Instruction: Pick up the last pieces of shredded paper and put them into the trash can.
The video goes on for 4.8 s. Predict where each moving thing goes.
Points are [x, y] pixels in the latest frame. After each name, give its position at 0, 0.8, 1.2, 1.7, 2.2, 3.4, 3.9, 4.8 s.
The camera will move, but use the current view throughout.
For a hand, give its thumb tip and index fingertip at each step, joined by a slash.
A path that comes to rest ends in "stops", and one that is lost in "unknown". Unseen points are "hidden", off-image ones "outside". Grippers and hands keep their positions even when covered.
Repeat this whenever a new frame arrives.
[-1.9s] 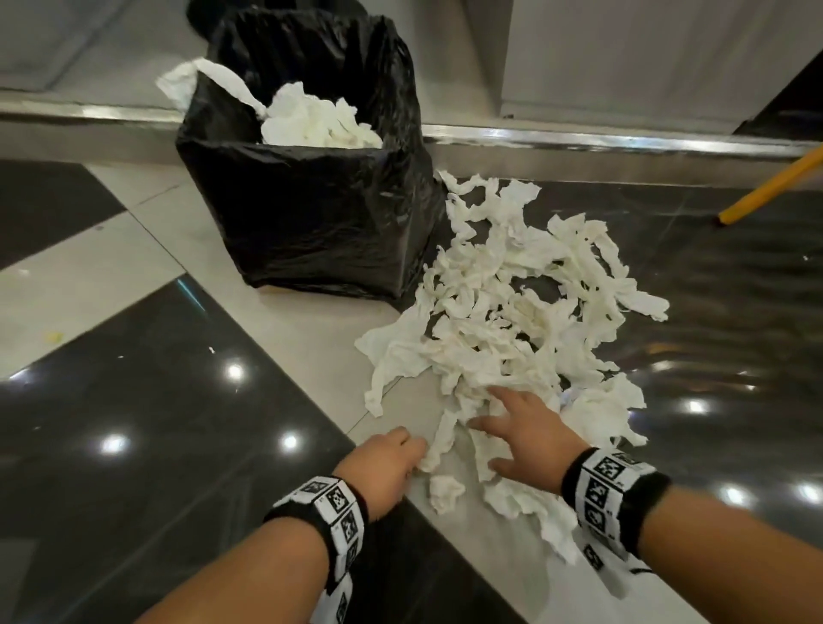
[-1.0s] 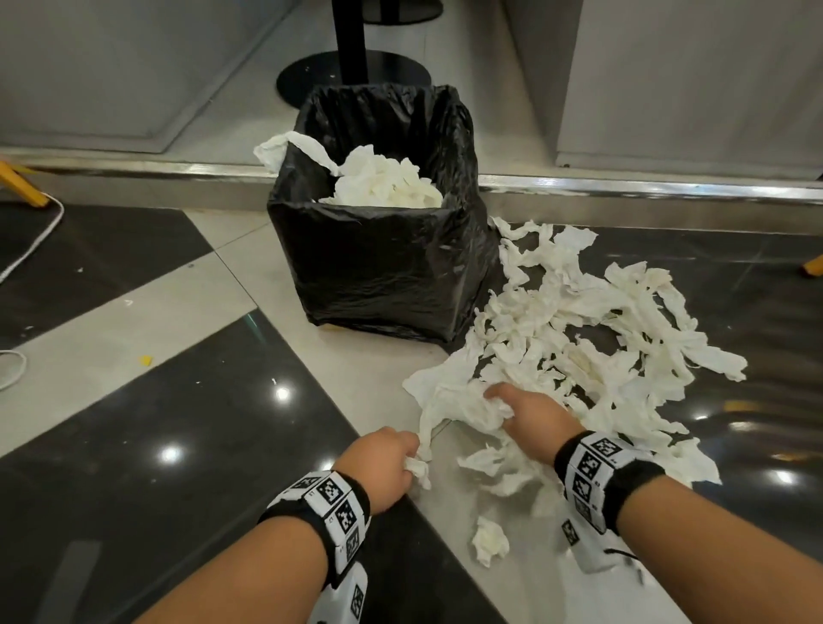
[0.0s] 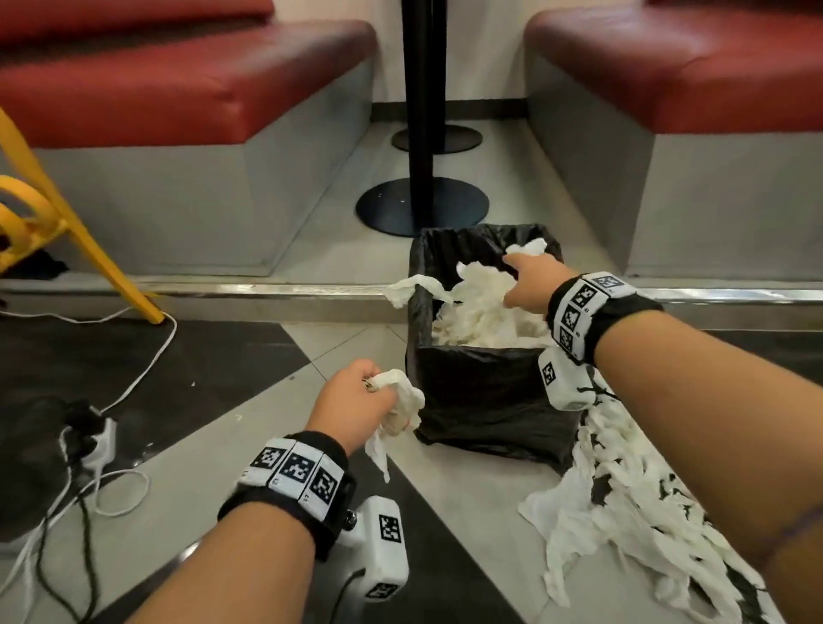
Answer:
stained crumpled paper wad: [396, 405] [366, 343] [506, 249] [474, 304] stops
bunch of white paper shreds: [512, 268] [459, 301] [525, 313] hidden hidden hidden hidden hidden
bunch of white paper shreds: outside outside outside outside outside outside [807, 559] [733, 585]
twisted white paper shreds: hidden hidden hidden hidden [701, 527] outside [708, 600] outside
left hand: [388, 392]/[380, 395] [358, 340]/[356, 344] [521, 240]/[509, 240] [669, 400]/[657, 367] [696, 552]/[690, 539] outside [704, 605]/[683, 573] outside
right hand: [506, 293]/[506, 254] [479, 290]/[472, 274] [752, 433]/[716, 403] outside outside outside [778, 574]/[757, 556] outside/[783, 616]

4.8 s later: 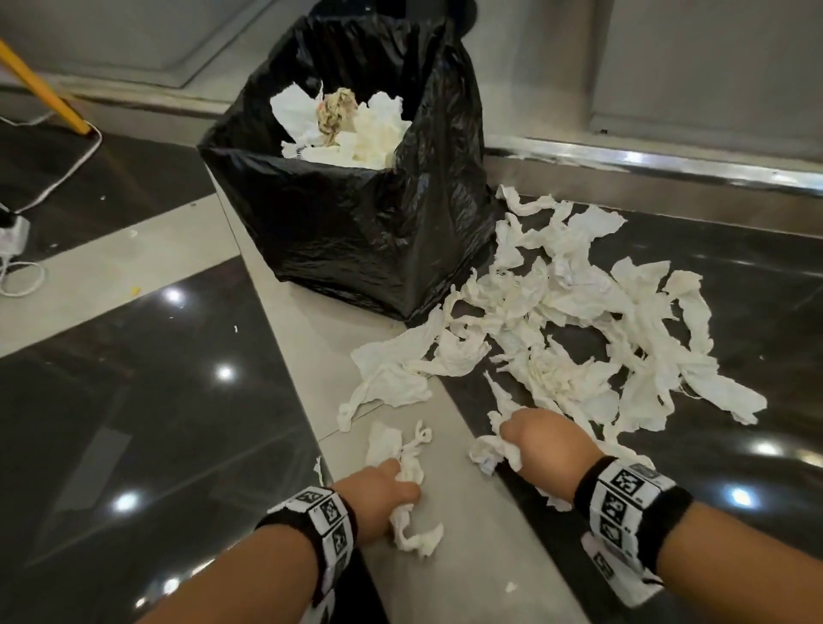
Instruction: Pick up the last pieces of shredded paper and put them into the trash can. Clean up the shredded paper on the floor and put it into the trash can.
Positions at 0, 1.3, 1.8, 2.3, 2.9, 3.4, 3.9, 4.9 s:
bunch of white paper shreds: [496, 444] [359, 127] hidden hidden hidden hidden hidden hidden
wide torn white paper pieces: [396, 367] [407, 368] [360, 439] [371, 460] outside [372, 112] [364, 107] [364, 107]
small crumpled paper scrap: [492, 458] [492, 458] [492, 458] [467, 457] [493, 442] [518, 308] hidden hidden
short white paper strip: hidden hidden hidden hidden [377, 415] [377, 415] [377, 415] [410, 390]
large clump of white paper shreds: [559, 380] [559, 380] [559, 380] [559, 380] [559, 380] [559, 380] [559, 380] [532, 296]
left hand: [390, 524]/[413, 501] [372, 398]/[390, 378] [325, 479]/[362, 434] [335, 490]/[341, 475] [323, 34]/[320, 14] [330, 93]/[333, 53] [358, 177]/[370, 157] [401, 393]/[410, 397]
right hand: [535, 493]/[531, 476] [576, 411]/[549, 353] [538, 491]/[480, 461] [483, 477]/[459, 463] [526, 518]/[511, 493] [511, 314]/[484, 292] [486, 89]/[436, 36] [554, 275]/[545, 259]

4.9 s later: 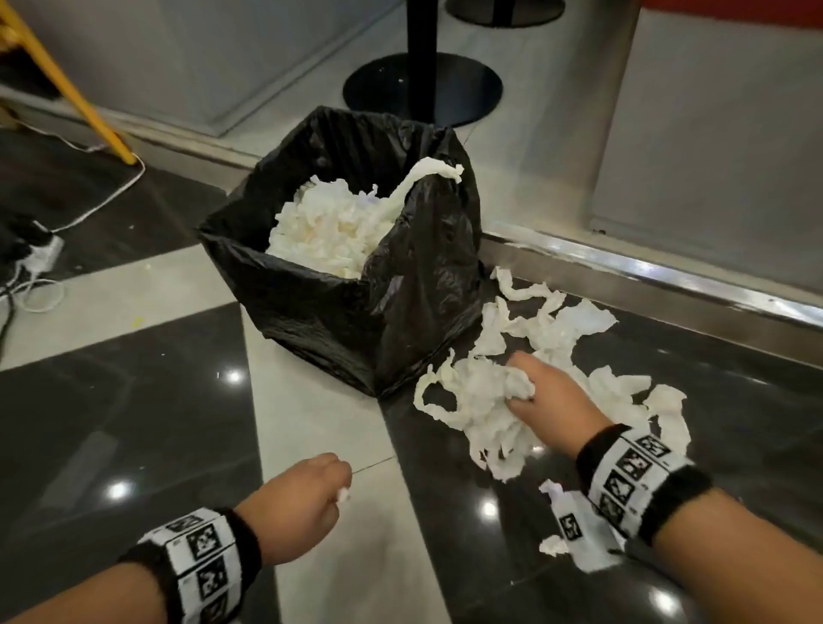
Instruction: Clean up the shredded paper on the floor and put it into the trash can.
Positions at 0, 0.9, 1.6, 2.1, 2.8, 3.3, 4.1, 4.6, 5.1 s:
large clump of white paper shreds: [489, 405] [323, 208] [323, 208] hidden hidden hidden hidden hidden hidden
bunch of white paper shreds: hidden [496, 407] [503, 410] [351, 130] [358, 226] [328, 181] hidden hidden hidden
bunch of white paper shreds: hidden [558, 387] [568, 418] [581, 376] [517, 81] [352, 164] hidden hidden hidden
crumpled white paper strips: hidden hidden hidden [469, 421] [469, 421] [469, 421] [491, 412] [495, 414] [474, 362]
left hand: [327, 502]/[342, 501] [477, 443]/[496, 402] [509, 402]/[490, 409] [345, 84]/[338, 72] [369, 253]/[362, 248] [440, 244]/[435, 235] [474, 426]/[478, 412] [485, 408]/[466, 413] [472, 366]/[461, 371]
right hand: [506, 397]/[499, 379] [566, 414]/[552, 355] [556, 432]/[564, 433] [578, 374]/[573, 368] [514, 137]/[539, 73] [518, 292]/[510, 256] [569, 403]/[555, 401] [534, 398]/[549, 396] [531, 385]/[530, 374]

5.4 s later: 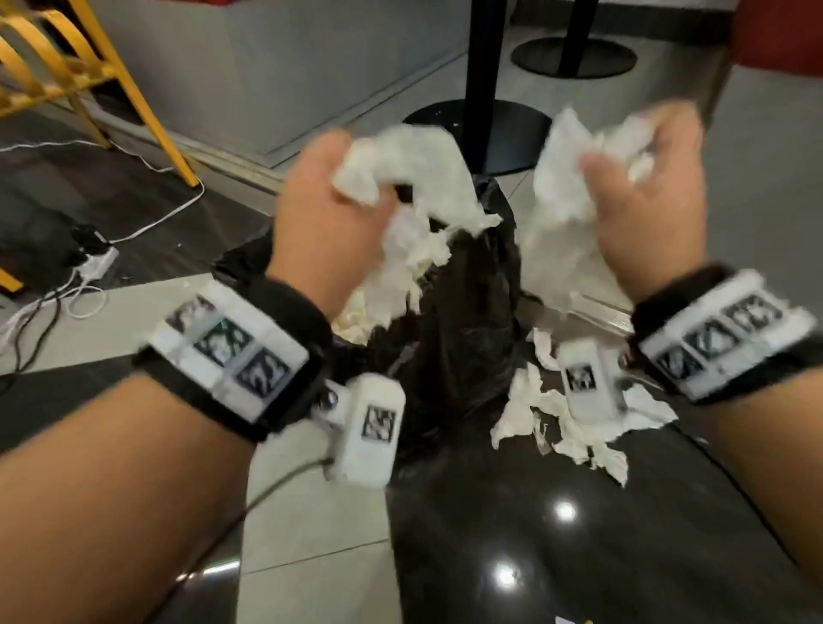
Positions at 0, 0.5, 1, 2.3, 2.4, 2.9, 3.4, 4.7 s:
crumpled white paper strips: [405, 167] [361, 235] [361, 235] hidden hidden hidden hidden hidden
long white paper shreds: [579, 174] [390, 221] [391, 197] [416, 201] [416, 201] [416, 201] [416, 201] hidden
bunch of torn white paper: [598, 435] [598, 435] [598, 435] [649, 449] [666, 463] [647, 451] [556, 364] [395, 271]
tapered white paper piece: [518, 407] [518, 407] [518, 407] [518, 407] [518, 407] [503, 420] [483, 357] [351, 299]
curved white paper strip: [545, 350] [545, 350] [545, 350] [545, 350] [545, 350] [545, 350] [563, 357] hidden
left hand: [379, 175]/[374, 184] [354, 263]/[322, 201] [372, 310]/[348, 287] [550, 560]/[553, 551] [546, 470]/[550, 468] [513, 460]/[512, 458] [475, 380]/[467, 378] [342, 292]/[366, 277]
right hand: [598, 148]/[625, 136] [384, 237]/[378, 168] [391, 219]/[398, 214] [639, 409]/[644, 441] [662, 423]/[674, 454] [645, 427]/[652, 430] [541, 385]/[538, 380] [379, 248]/[384, 236]

